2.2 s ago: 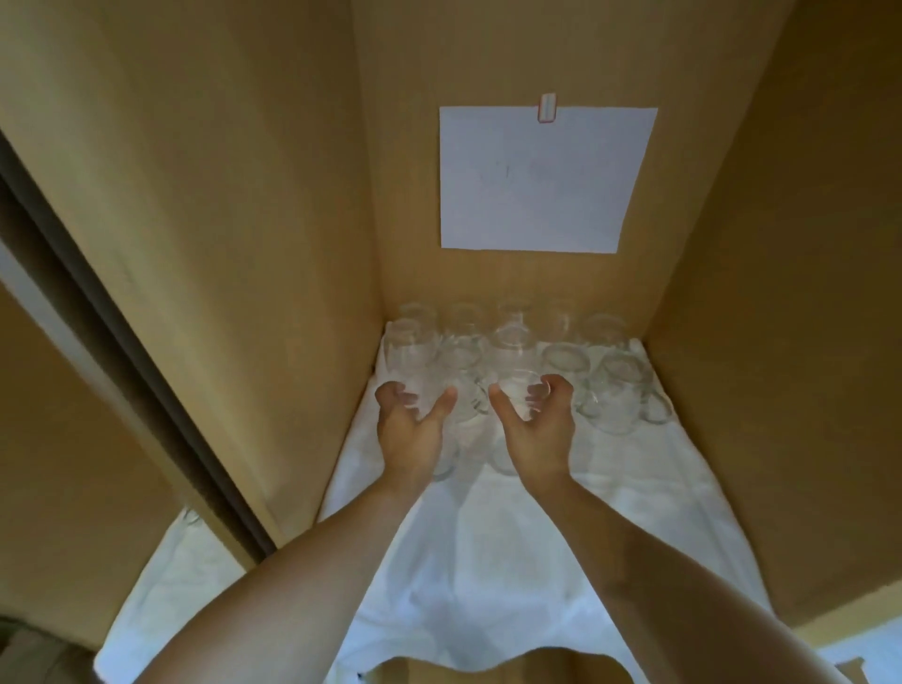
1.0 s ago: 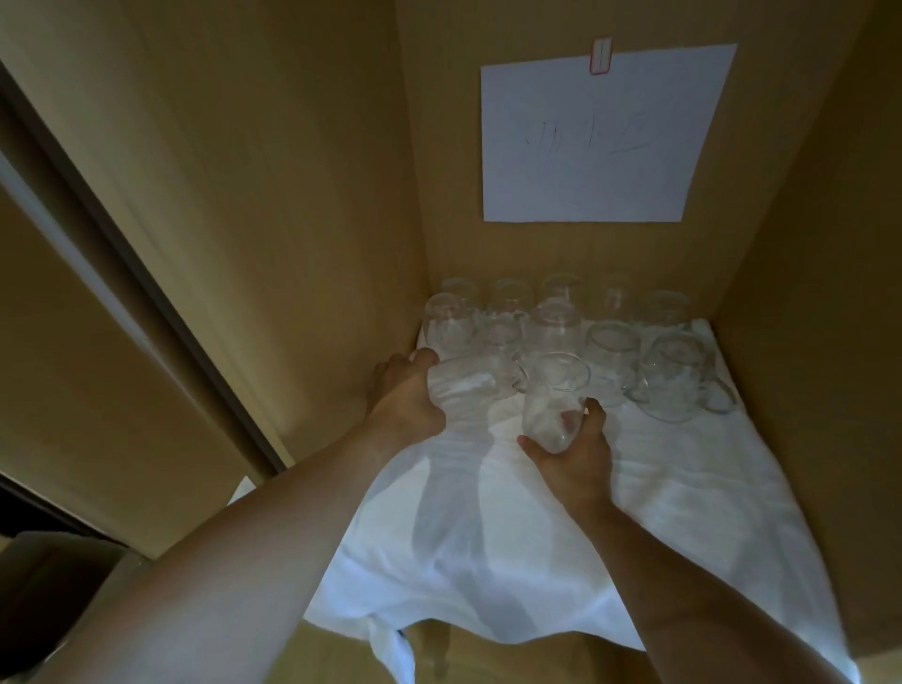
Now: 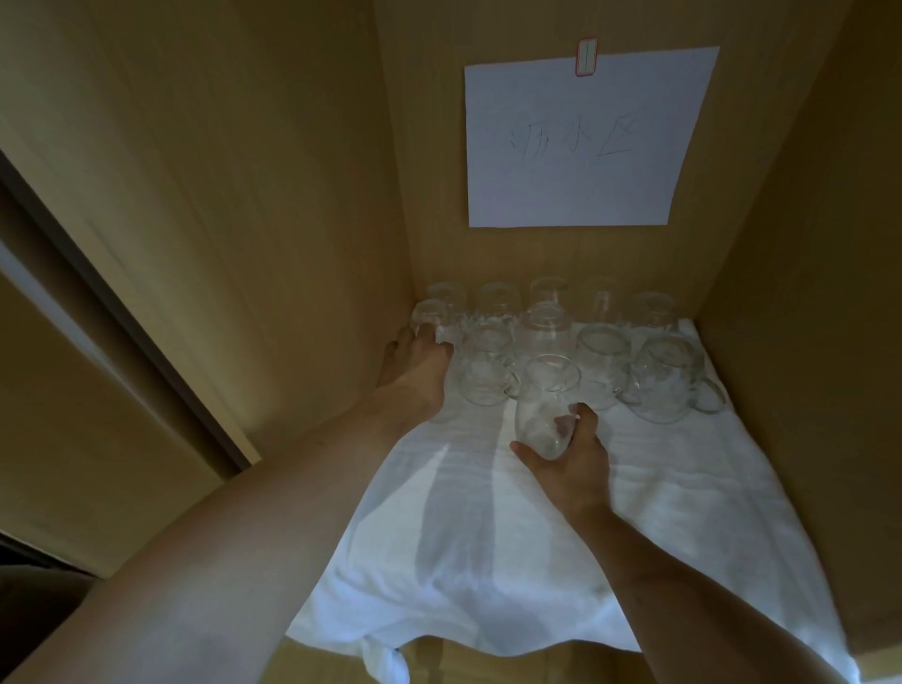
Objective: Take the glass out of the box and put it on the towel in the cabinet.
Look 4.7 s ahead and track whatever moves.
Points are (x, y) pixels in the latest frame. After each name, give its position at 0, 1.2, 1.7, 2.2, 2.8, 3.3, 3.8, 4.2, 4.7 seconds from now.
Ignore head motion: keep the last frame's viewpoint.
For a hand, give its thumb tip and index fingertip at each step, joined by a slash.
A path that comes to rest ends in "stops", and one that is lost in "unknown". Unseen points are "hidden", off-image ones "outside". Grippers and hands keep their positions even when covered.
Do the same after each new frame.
tall clear glass: (545, 405) (502, 385) (490, 387) (491, 390) (491, 390) (491, 390) (491, 390) (491, 390) hidden
left hand: (416, 375)/(440, 350) (437, 378)/(459, 322) (445, 379)/(457, 321) (441, 382)/(451, 319) (472, 454)/(444, 359) (384, 634)/(338, 531) outside/(136, 599) outside/(20, 601) outside
right hand: (509, 444)/(569, 405) (475, 417)/(488, 351) (471, 407)/(481, 343) (482, 405)/(517, 334) (506, 492)/(537, 396) (417, 658)/(441, 527) outside/(255, 579) outside/(116, 589) outside/(112, 591)

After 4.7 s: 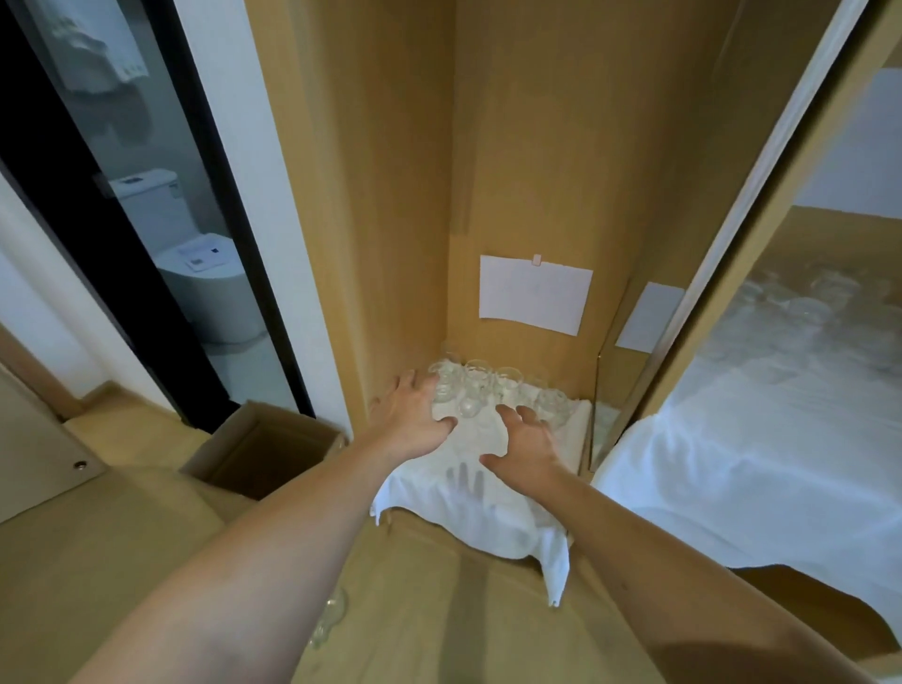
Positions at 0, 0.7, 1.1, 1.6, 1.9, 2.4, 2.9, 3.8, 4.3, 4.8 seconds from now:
dimpled glass mug with handle: (444, 386) (444, 386) (444, 386) (444, 386) (444, 386) (444, 386) (439, 394) (452, 276) (458, 214) (451, 187)
tall clear glass: (474, 396) (474, 396) (474, 396) (474, 396) (474, 396) (474, 396) (471, 400) (500, 292) (510, 228) (523, 219)
left hand: (454, 416)/(436, 372) (454, 383)/(435, 359) (448, 374)/(432, 357) (444, 374)/(426, 368) (443, 382)/(424, 376) (443, 396)/(430, 393) (436, 396)/(436, 404) (446, 272)/(455, 275) (440, 194)/(455, 204) (426, 171)/(442, 183)
right hand: (480, 454)/(499, 403) (465, 403)/(480, 379) (458, 392)/(471, 375) (462, 387)/(482, 377) (457, 395)/(482, 387) (453, 393)/(480, 387) (457, 394)/(480, 391) (483, 278)/(508, 282) (490, 205)/(532, 197) (504, 173)/(549, 186)

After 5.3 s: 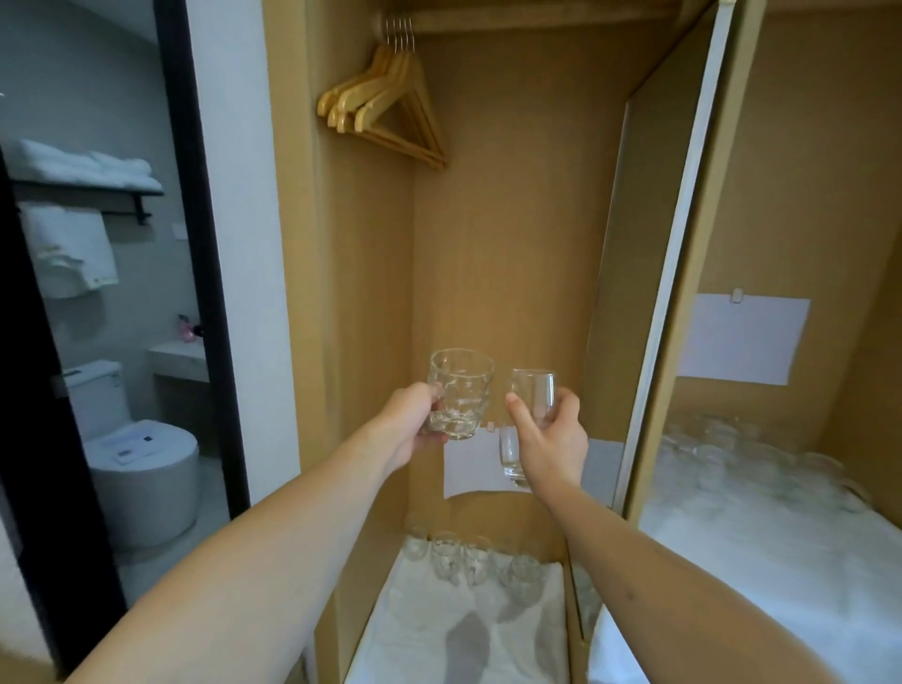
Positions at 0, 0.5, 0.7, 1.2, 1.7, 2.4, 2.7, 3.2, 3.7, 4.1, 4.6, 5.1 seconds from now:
dimpled glass mug with handle: (459, 394) (569, 458) (624, 473) (753, 508) (765, 476) (762, 491) (771, 499) (780, 501) (765, 510) (776, 503) stops
tall clear glass: (528, 424) (659, 496) (744, 523) (898, 577) (884, 533) (853, 527) (851, 528) (851, 525) (835, 523) (843, 520) stops
left hand: (439, 389)/(447, 397) (542, 449)/(548, 463) (597, 465)/(602, 479) (721, 491)/(723, 508) (741, 465)/(743, 479) (738, 476)/(734, 489) (748, 487)/(744, 499) (765, 513)/(770, 523) (746, 528)/(733, 527) (809, 540)/(760, 504) (789, 531)/(756, 505) (774, 511)/(771, 477)
right hand: (513, 393)/(556, 386) (651, 462)/(673, 451) (730, 487)/(750, 496) (877, 529)/outside (869, 491)/(892, 497) (834, 490)/(871, 501) (828, 493)/(862, 497) (828, 512)/(851, 505) (819, 540)/(841, 532) (822, 534)/(845, 532) (832, 531)/(843, 534) (831, 531)/(843, 534)

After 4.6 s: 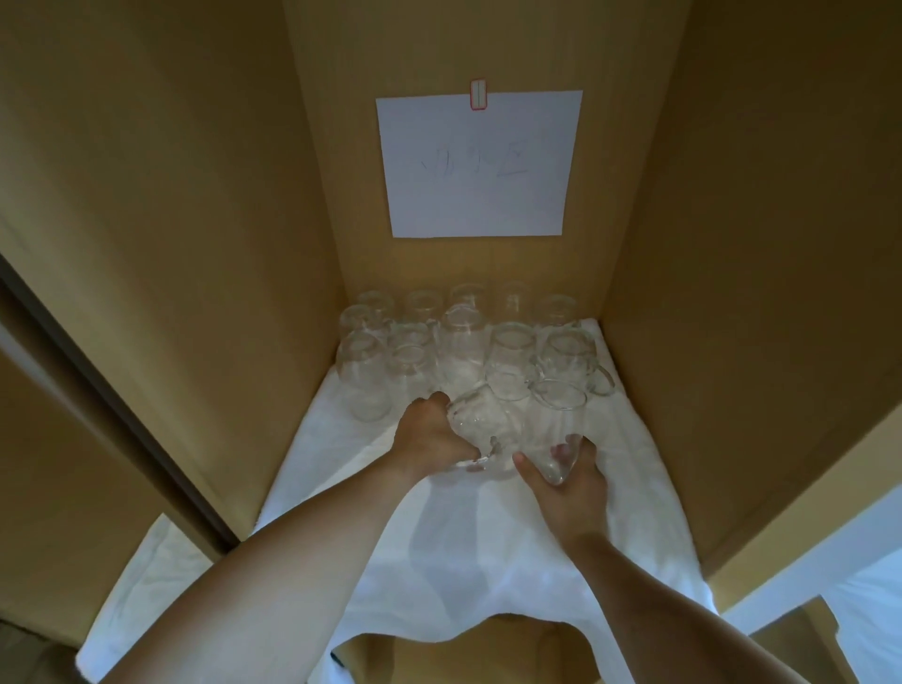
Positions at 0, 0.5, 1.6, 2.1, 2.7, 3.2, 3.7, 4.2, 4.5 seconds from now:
dimpled glass mug with handle: (481, 422) (489, 412) (489, 415) (471, 403) stops
tall clear glass: (554, 432) (550, 432) (559, 430) (558, 433) (553, 415) (557, 393) (520, 392) (527, 390) (527, 390)
left hand: (478, 454)/(455, 421) (474, 426)/(487, 378) (485, 432)/(524, 382) (468, 410)/(492, 361) (473, 399)/(484, 357) (475, 397)/(485, 356) (478, 393)/(479, 360) (486, 398)/(482, 346) (501, 377)/(486, 334)
right hand: (516, 454)/(559, 438) (516, 453)/(561, 436) (519, 448)/(566, 437) (523, 446)/(568, 437) (518, 444)/(572, 421) (586, 427)/(587, 366) (546, 395)/(519, 337) (550, 411)/(556, 333) (543, 416)/(555, 338)

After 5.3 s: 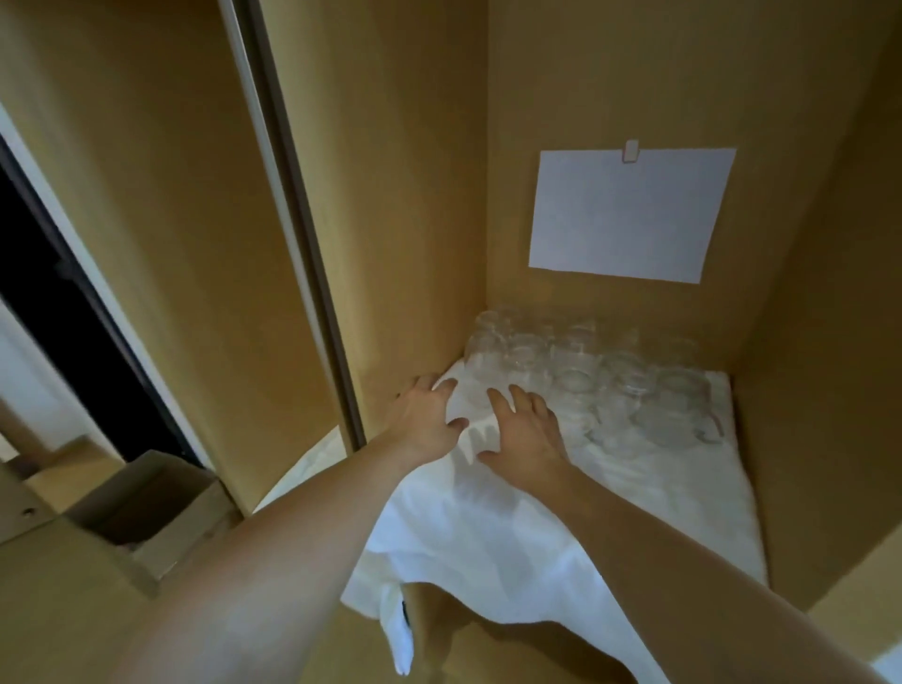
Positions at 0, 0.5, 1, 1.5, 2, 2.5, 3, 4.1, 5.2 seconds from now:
left hand: (466, 415)/(450, 376) (364, 464)/(361, 423) (242, 481)/(250, 437) (219, 448)/(221, 414) (253, 403)/(254, 378) (260, 405)/(265, 383) (271, 409)/(279, 387) (340, 409)/(329, 397) (348, 414)/(336, 405)
right hand: (477, 449)/(493, 384) (373, 478)/(399, 413) (251, 516)/(280, 450) (229, 485)/(260, 435) (262, 438)/(288, 405) (267, 431)/(297, 407) (270, 436)/(304, 419) (344, 436)/(373, 431) (345, 449)/(349, 460)

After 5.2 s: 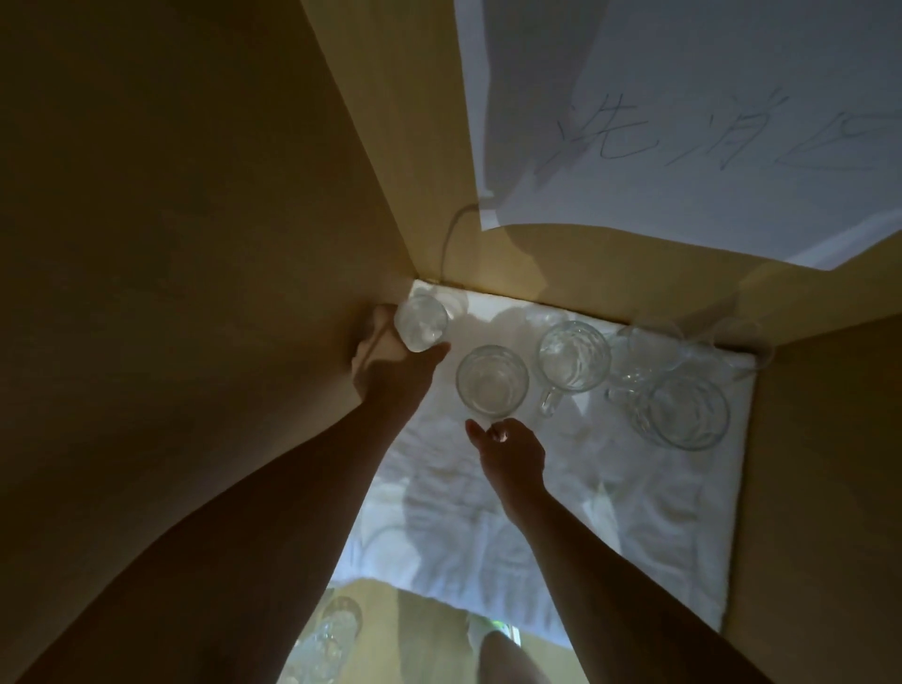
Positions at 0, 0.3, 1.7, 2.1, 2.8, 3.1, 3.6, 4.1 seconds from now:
tall clear glass: (421, 322) (412, 363) hidden hidden hidden hidden hidden hidden
dimpled glass mug with handle: (492, 382) (494, 426) hidden hidden hidden hidden hidden hidden
left hand: (450, 342)/(403, 317) (446, 392)/(393, 362) unknown
right hand: (471, 420)/(485, 437) (476, 457)/(501, 467) unknown

